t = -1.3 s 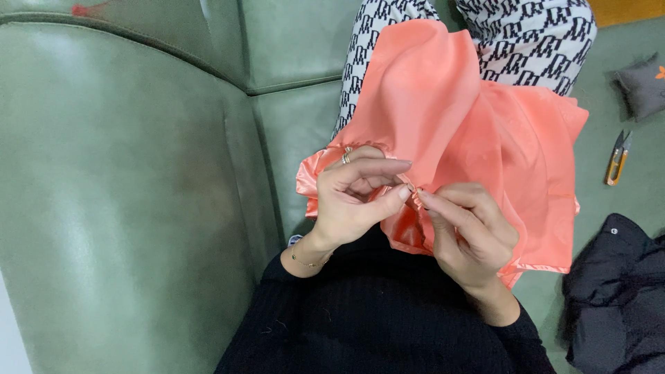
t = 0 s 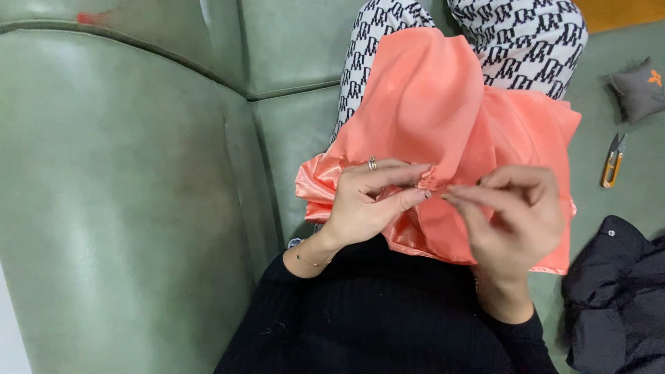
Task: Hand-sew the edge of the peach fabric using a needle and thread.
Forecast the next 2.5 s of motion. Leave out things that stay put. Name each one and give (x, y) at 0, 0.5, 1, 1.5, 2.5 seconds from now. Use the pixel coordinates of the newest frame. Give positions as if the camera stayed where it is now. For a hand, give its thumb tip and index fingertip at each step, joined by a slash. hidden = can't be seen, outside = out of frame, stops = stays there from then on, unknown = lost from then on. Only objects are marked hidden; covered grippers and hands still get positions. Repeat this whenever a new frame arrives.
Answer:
sewing needle with thread: (441, 192) (461, 181) outside outside (471, 231)
left hand: (426, 195)/(427, 172) (436, 186)/(446, 167) (433, 208)/(445, 183) (440, 216)/(449, 193) (433, 165)/(436, 158)
right hand: (450, 184)/(462, 184) (474, 167)/(479, 168) (650, 83)/(640, 88) outside (478, 224)/(479, 229)

